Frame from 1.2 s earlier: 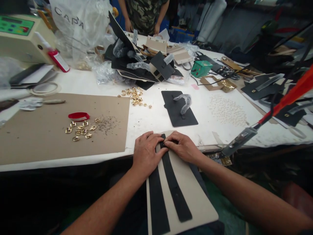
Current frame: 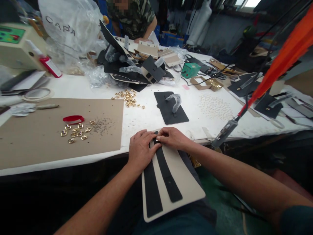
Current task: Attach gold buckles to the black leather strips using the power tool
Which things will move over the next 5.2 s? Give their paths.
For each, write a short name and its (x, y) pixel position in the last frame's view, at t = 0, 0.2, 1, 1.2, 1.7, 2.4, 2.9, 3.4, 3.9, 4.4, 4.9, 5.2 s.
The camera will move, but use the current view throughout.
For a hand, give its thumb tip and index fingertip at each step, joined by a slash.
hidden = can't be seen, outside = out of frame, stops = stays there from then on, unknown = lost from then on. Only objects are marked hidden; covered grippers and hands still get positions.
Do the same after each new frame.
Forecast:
grey electric screwdriver: (224, 133) (224, 133) (211, 122) (188, 111) (173, 110) (172, 110) (171, 111) (158, 111) (161, 113) (173, 117) (169, 113) (182, 109)
right hand: (159, 138)/(159, 139) (176, 139)/(175, 138) (208, 121)/(201, 125) (176, 113)/(174, 117) (158, 116)/(161, 119) (152, 121)/(160, 123) (151, 124)/(159, 126) (143, 127)/(152, 130) (144, 129)/(152, 130) (153, 125)/(162, 129) (151, 122)/(160, 127) (164, 112)/(170, 120)

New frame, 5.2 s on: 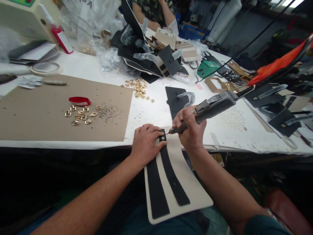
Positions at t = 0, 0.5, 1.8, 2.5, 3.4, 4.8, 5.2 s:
grey electric screwdriver: (205, 110) (208, 116) (201, 115) (200, 114) (193, 118) (177, 110) (196, 114)
right hand: (181, 111)/(184, 120) (201, 110)/(198, 119) (195, 107)/(190, 116) (187, 110)/(186, 118) (188, 110)/(187, 118) (155, 126)/(163, 129) (180, 112)/(182, 121)

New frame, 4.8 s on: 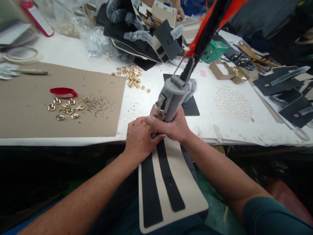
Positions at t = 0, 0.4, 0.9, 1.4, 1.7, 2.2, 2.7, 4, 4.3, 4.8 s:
grey electric screwdriver: (171, 99) (196, 104) (197, 107) (223, 99) (231, 122) (223, 120) stops
right hand: (144, 119)/(155, 123) (177, 102)/(180, 113) (185, 99)/(187, 108) (211, 90)/(207, 103) (218, 117)/(217, 120) (213, 131)/(215, 124) (157, 124)/(155, 124) (163, 130)/(159, 130) (161, 132)/(160, 135) (160, 132)/(162, 133)

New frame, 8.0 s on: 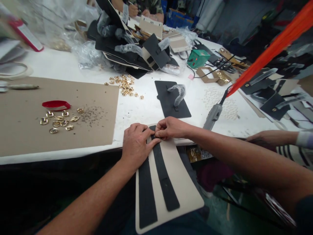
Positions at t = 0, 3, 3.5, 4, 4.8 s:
grey electric screwdriver: (212, 117) hidden hidden hidden (212, 126)
left hand: (158, 140)/(154, 135) (156, 137)/(152, 136) (150, 136)/(151, 136) (157, 140)/(151, 137) (153, 141)/(152, 131)

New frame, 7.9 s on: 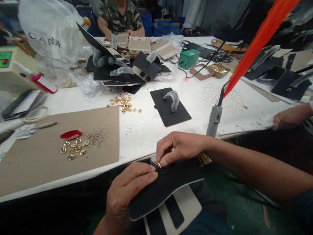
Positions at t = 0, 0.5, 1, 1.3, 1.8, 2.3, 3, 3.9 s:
beige and black leather panel with black strips: (165, 193) (169, 205) (168, 217) (168, 224) outside outside outside (185, 211)
grey electric screwdriver: (213, 122) (213, 122) (213, 122) (213, 126) (311, 145) (277, 158) (271, 164) (282, 147)
gold buckle: (159, 166) hidden hidden hidden (176, 166) stops
left hand: (151, 184)/(160, 178) (151, 217)/(164, 206) unknown
right hand: (161, 167)/(158, 168) (154, 138)/(156, 134) (217, 136)/(225, 127) (206, 130)/(207, 130) unknown

